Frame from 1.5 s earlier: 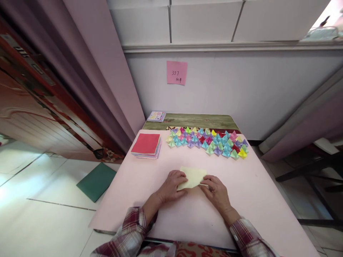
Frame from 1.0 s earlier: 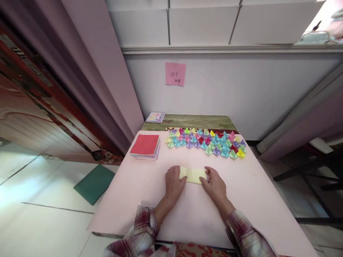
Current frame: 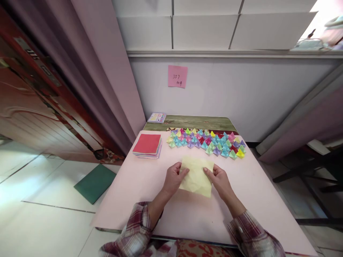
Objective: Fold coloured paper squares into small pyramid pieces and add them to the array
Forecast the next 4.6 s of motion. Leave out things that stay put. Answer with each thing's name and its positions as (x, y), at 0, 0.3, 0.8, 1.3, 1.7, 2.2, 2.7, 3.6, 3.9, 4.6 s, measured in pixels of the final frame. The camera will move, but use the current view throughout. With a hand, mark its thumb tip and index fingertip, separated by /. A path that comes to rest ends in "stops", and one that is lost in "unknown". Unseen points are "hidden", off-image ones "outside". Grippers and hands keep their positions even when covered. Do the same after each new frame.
pale yellow origami paper: (197, 177) (196, 172) (199, 170) (196, 170) (192, 175) (196, 174) (189, 168) (194, 168) (194, 170) (193, 172)
left hand: (189, 170)/(188, 169) (189, 168)/(189, 166) (192, 170)/(193, 168) (193, 171)/(196, 174) (193, 172)/(197, 174) (191, 177)/(188, 175) (192, 171)/(192, 171) (194, 171)/(196, 171) (193, 169)/(194, 167) (195, 172)/(195, 182)
right hand: (205, 169)/(202, 167) (205, 172)/(201, 167) (206, 173)/(207, 175) (214, 181)/(201, 166) (204, 178)/(200, 166) (204, 169)/(206, 173) (200, 175)/(199, 173) (206, 181)/(207, 179) (209, 181)/(208, 173) (207, 176)/(204, 179)

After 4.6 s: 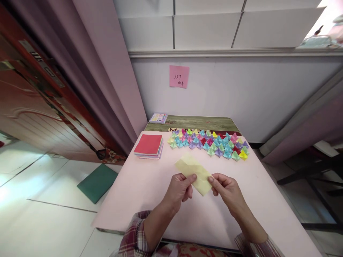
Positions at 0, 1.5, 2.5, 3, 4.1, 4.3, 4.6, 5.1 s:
pale yellow origami paper: (195, 174) (199, 180) (198, 190) (196, 183) (206, 186) (203, 188) (208, 203) (216, 217)
left hand: (197, 174)/(197, 184) (197, 178)/(194, 181) (194, 179)/(195, 180) (195, 177)/(190, 170) (202, 188)/(199, 192) (200, 191)/(197, 194) (202, 202)/(200, 203) (209, 210)/(210, 210)
right hand: (209, 178)/(206, 181) (203, 179)/(207, 166) (209, 183)/(205, 187) (197, 182)/(197, 187) (208, 191)/(205, 189) (212, 198)/(210, 202) (226, 204)/(218, 204) (223, 216)/(215, 215)

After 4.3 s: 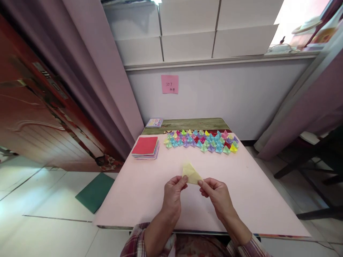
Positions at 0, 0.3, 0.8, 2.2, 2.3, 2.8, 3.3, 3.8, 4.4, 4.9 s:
pale yellow origami paper: (192, 175) (197, 188) (204, 198) (204, 201) (205, 201) (202, 196) (200, 202) (197, 172) (193, 157) (192, 158)
left hand: (189, 177)/(188, 182) (191, 187)/(190, 189) (197, 194)/(199, 194) (197, 195)/(200, 196) (198, 195)/(199, 198) (197, 191)/(200, 197) (194, 190)/(201, 197) (196, 165)/(193, 169) (191, 152)/(190, 157) (191, 149)/(191, 154)
right hand: (200, 181)/(200, 188) (211, 185)/(207, 189) (208, 194)/(203, 197) (208, 197)/(204, 198) (207, 198)/(203, 197) (206, 201)/(203, 201) (204, 199)/(202, 199) (195, 169)/(195, 165) (191, 157)/(194, 149) (193, 155)/(190, 150)

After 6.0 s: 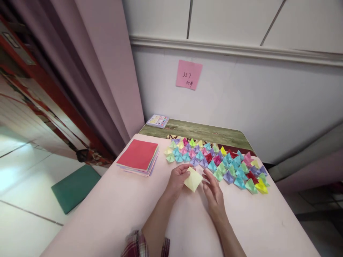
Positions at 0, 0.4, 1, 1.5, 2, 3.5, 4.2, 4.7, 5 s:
pale yellow origami paper: (193, 179) (199, 181) (205, 176) (204, 178) (202, 180) (201, 183) (201, 181) (203, 181) (205, 183)
left hand: (194, 173)/(194, 166) (204, 182)/(201, 177) (205, 179)/(202, 177) (204, 179)/(200, 184) (197, 174)/(200, 174) (201, 177)/(198, 179) (201, 175)/(199, 178) (203, 180)/(201, 179) (206, 182)/(203, 181)
right hand: (204, 186)/(204, 172) (206, 180)/(204, 183) (212, 177)/(209, 181) (213, 179)/(210, 183) (211, 181)/(206, 176) (208, 179)/(207, 182) (204, 181)/(206, 175) (210, 180)/(206, 181) (209, 179)/(209, 176)

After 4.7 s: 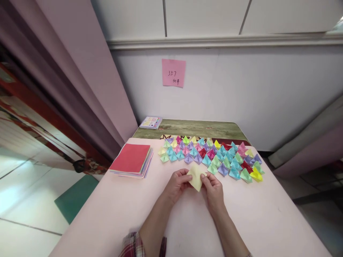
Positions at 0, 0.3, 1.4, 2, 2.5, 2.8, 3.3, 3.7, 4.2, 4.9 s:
pale yellow origami paper: (196, 178) (197, 180) (197, 184) (192, 184) (196, 178) (199, 174) (197, 181) (199, 176) stops
left hand: (194, 176)/(193, 176) (197, 178)/(195, 178) (198, 179)/(194, 181) (194, 175)/(193, 171) (195, 181)/(201, 169) (194, 173)/(193, 170) (194, 173)/(194, 183) (187, 167)/(188, 171) (194, 174)/(195, 174) (195, 174)/(196, 176)
right hand: (202, 176)/(200, 177) (201, 175)/(202, 172) (201, 176)/(201, 183) (197, 177)/(197, 178) (193, 181)/(192, 183) (199, 176)/(199, 181) (199, 177)/(198, 181) (205, 174)/(203, 176) stops

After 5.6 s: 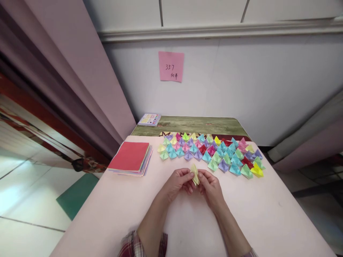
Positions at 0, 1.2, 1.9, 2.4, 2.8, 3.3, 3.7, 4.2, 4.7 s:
left hand: (195, 173)/(194, 179) (195, 175)/(198, 177) (200, 177)/(199, 176) (199, 175)/(197, 174) (195, 171)/(194, 172) (196, 171)/(193, 174) (198, 174)/(195, 174) (193, 170)/(189, 165) (199, 177)/(194, 182)
right hand: (199, 174)/(196, 172) (201, 177)/(196, 176) (202, 175)/(199, 169) (200, 174)/(200, 179) (201, 172)/(201, 170) (200, 173)/(200, 174) (198, 173)/(198, 172) (195, 177)/(197, 183) (201, 173)/(200, 174)

